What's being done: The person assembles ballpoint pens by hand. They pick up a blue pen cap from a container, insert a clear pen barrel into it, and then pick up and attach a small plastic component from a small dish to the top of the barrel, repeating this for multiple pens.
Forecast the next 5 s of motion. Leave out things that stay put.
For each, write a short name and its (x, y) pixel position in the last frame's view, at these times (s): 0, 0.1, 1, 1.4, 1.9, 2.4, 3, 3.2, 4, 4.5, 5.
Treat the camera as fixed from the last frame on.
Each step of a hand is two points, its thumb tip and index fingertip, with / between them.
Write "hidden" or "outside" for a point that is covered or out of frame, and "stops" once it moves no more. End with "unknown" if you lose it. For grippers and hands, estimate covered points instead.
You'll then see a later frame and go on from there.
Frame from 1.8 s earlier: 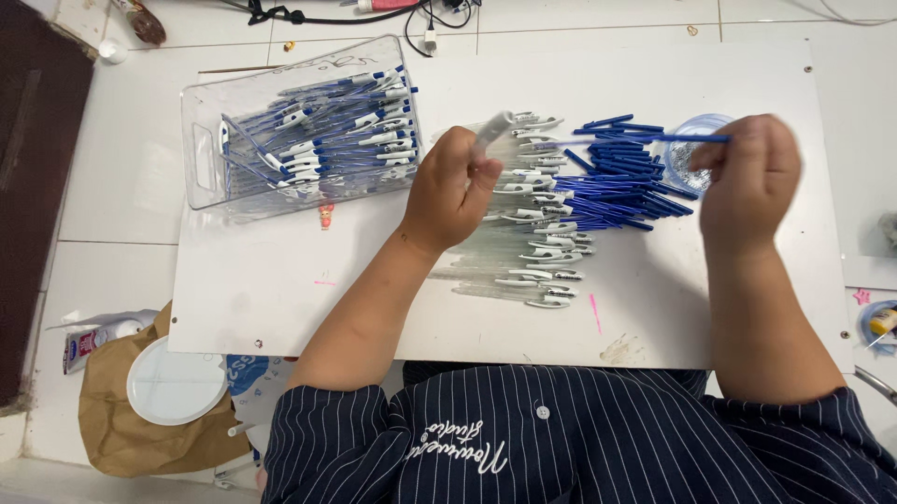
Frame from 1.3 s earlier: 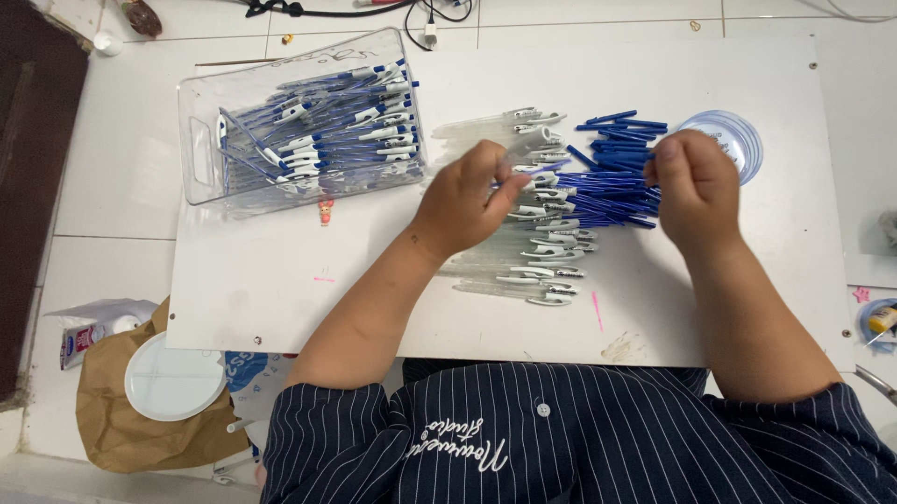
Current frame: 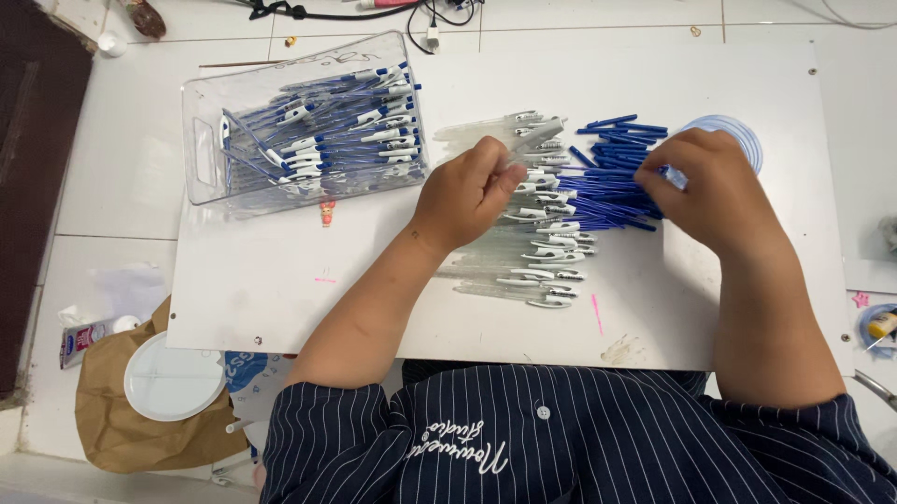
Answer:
clear pen barrel with white clip: (513, 150) (518, 156) (564, 173) (569, 191) (522, 181) hidden hidden hidden hidden hidden hidden
clear pen barrel with white clip: hidden hidden hidden hidden hidden hidden hidden hidden (387, 150) (538, 210) (547, 181)
left hand: (519, 170)/(499, 173) (525, 174)/(506, 176) (563, 221)/(563, 207) (580, 234)/(568, 210) (530, 176)/(492, 175) (517, 170)/(492, 170) (422, 113)/(391, 174) (431, 120)/(388, 172) (453, 159)/(398, 167) (561, 203)/(581, 159) (534, 195)/(533, 184)
right hand: (643, 176)/(641, 162) (624, 190)/(621, 173) (543, 223)/(551, 220) (536, 223)/(549, 214) (672, 129)/(683, 132) (707, 131)/(707, 132) (706, 120)/(707, 138) (708, 118)/(708, 135) (723, 104)/(730, 127) (560, 212)/(557, 201) (620, 168)/(610, 172)

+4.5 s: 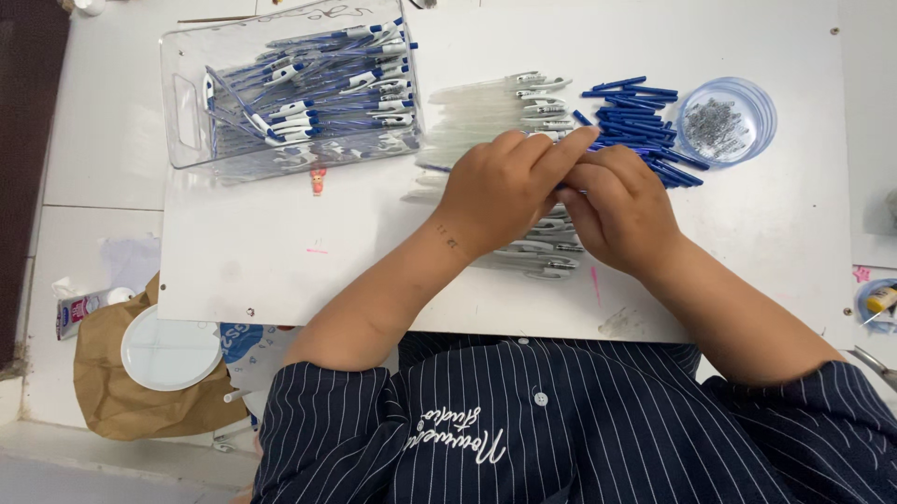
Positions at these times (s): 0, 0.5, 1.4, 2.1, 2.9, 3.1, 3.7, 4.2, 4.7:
clear pen barrel with white clip: (540, 183) (549, 153) (509, 152) (508, 148) (510, 145) (512, 151) (521, 170) (525, 167) (506, 166)
blue ink refill with blue cap: hidden hidden (665, 126) (643, 135) (695, 126) (637, 147) hidden hidden hidden
left hand: (564, 176)/(587, 128) (536, 167)/(534, 156) (496, 163)/(484, 174) (500, 156)/(489, 156) (499, 154)/(491, 160) (503, 162)/(492, 167) (512, 151)/(543, 150) (508, 143)/(537, 142) (468, 171)/(498, 149)
right hand: (562, 186)/(560, 174) (628, 139)/(617, 143) (737, 119)/(729, 151) (683, 137)/(669, 141) (720, 116)/(717, 132) (667, 142)/(672, 146) (579, 189)/(559, 184) (587, 190)/(577, 185) (743, 119)/(732, 120)

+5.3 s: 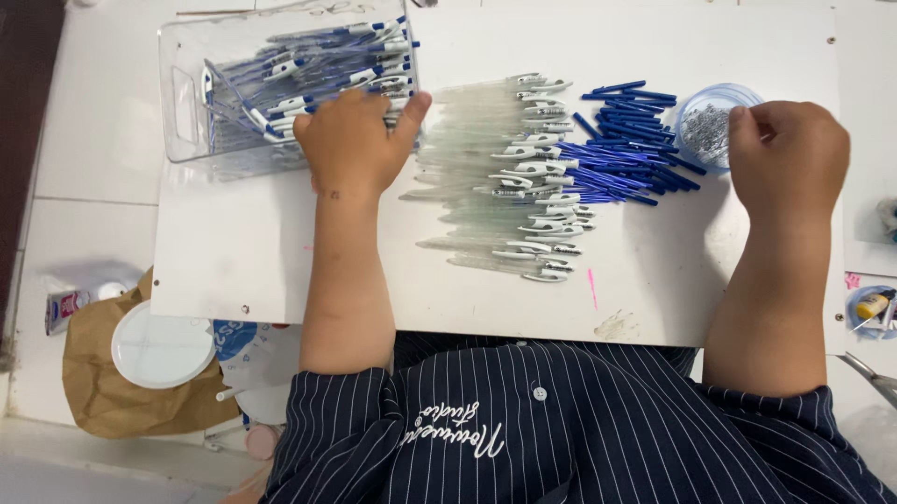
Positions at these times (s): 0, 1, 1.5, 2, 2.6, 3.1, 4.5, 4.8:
clear pen barrel with white clip: hidden (401, 107) (536, 202) (547, 169) (508, 137) (520, 147) (553, 186) (513, 143)
blue ink refill with blue cap: hidden hidden hidden hidden (649, 133) (626, 144) hidden hidden
left hand: (422, 96)/(391, 117) (447, 91)/(415, 52) (561, 182)/(588, 147) (520, 164)/(542, 153) (480, 138)/(503, 132) (489, 136)/(517, 132) (545, 175)/(546, 175) (508, 134)/(510, 141)
right hand: (744, 113)/(742, 145) (718, 109)/(732, 92) (573, 207)/(571, 198) (623, 167)/(611, 175) (717, 140)/(715, 167) (666, 142)/(667, 148) (615, 171)/(603, 165) (651, 151)/(636, 147)

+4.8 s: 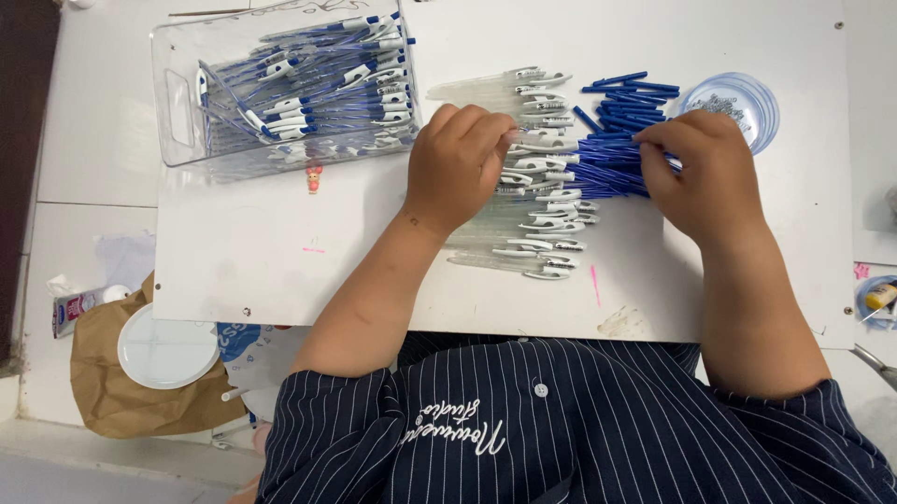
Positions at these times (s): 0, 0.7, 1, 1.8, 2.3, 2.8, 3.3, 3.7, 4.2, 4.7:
clear pen barrel with white clip: (510, 139) (565, 195) (507, 141) hidden hidden hidden hidden hidden hidden hidden
clear pen barrel with white clip: hidden hidden hidden hidden hidden (404, 104) (508, 190) (550, 161) stops
left hand: (505, 129)/(507, 137) (555, 184)/(559, 181) (505, 141)/(509, 122) (438, 103)/(390, 159) (450, 145)/(398, 137) (489, 128)/(426, 64) (583, 214)/(603, 150) (521, 158)/(543, 134) (516, 167)/(525, 161) (522, 165)/(532, 162)
right hand: (651, 143)/(637, 140) (586, 185)/(575, 178) (708, 109)/(701, 107) (728, 105)/(736, 130) (734, 97)/(760, 88) (734, 97)/(814, 48) (549, 213)/(561, 194) (631, 157)/(624, 153) (631, 158)/(620, 175) (645, 159)/(631, 193)

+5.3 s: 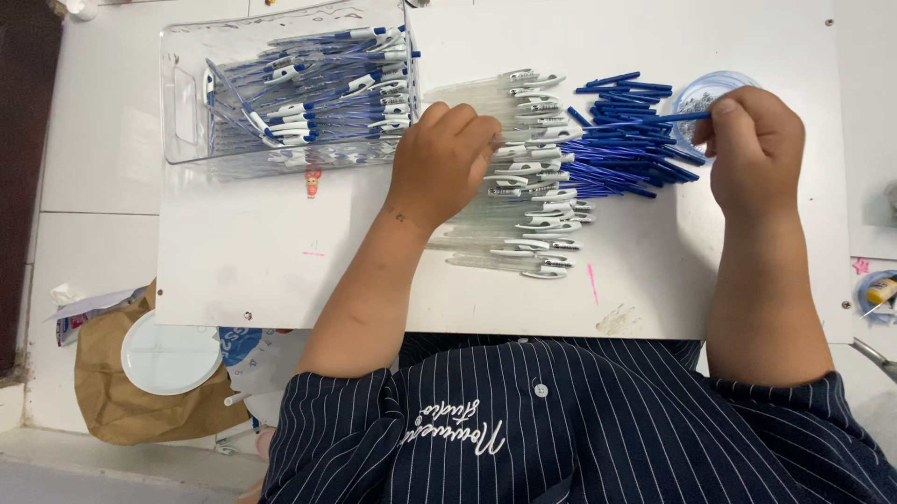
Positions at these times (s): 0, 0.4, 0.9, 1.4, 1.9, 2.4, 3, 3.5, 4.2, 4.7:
clear pen barrel with white clip: (505, 139) (513, 133) (508, 138) (510, 139) (539, 144) (556, 166) (556, 167) (541, 147) hidden hidden
blue ink refill with blue cap: (662, 119) (727, 102) (656, 124) hidden hidden hidden hidden hidden hidden hidden
left hand: (478, 143)/(490, 142) (478, 141)/(484, 141) (480, 145)/(490, 144) (477, 147)/(492, 145) (523, 160)/(530, 142) (533, 171)/(530, 175) (534, 168)/(536, 173) (493, 155)/(517, 145) (470, 151)/(496, 130) (399, 86)/(375, 120)
right hand: (724, 112)/(702, 141) (793, 98)/(776, 116) (695, 124)/(675, 124) (700, 115)/(690, 134) (643, 141)/(642, 159) (630, 146)/(637, 165) (600, 165)/(595, 140) (691, 106)/(684, 119) (698, 104)/(703, 102) (714, 94)/(720, 113)

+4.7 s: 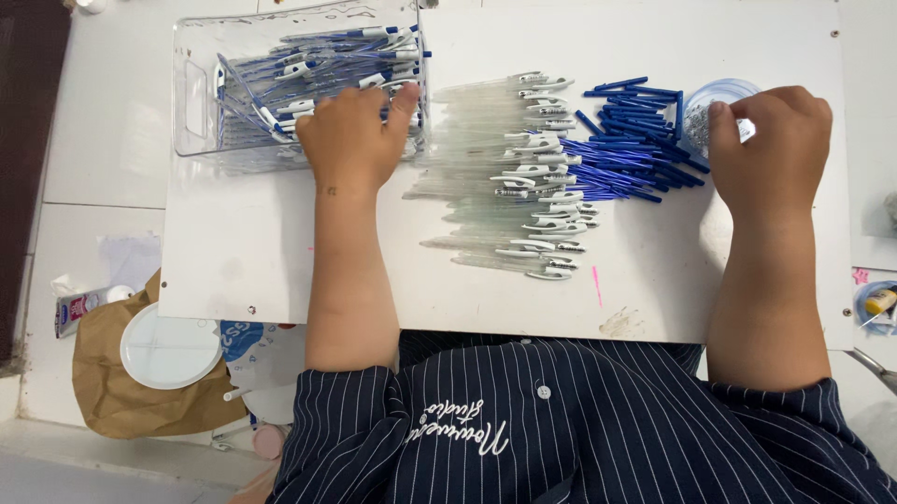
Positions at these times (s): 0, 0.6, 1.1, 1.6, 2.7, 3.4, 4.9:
clear pen barrel with white clip: hidden hidden (418, 136) (520, 198) (558, 170) (514, 139) (508, 145)
blue ink refill with blue cap: hidden hidden hidden hidden hidden (670, 108) (628, 137)
left hand: (410, 88)/(384, 120) (441, 110)/(385, 162) (497, 135)/(429, 143) (568, 180)/(599, 150) (535, 175)/(535, 181) (500, 151)/(496, 154) (453, 123)/(504, 112)
right hand: (721, 103)/(726, 122) (704, 112)/(714, 124) (709, 110)/(711, 125) (557, 213)/(563, 203) (632, 162)/(636, 191) (722, 105)/(716, 131) (659, 142)/(646, 126)

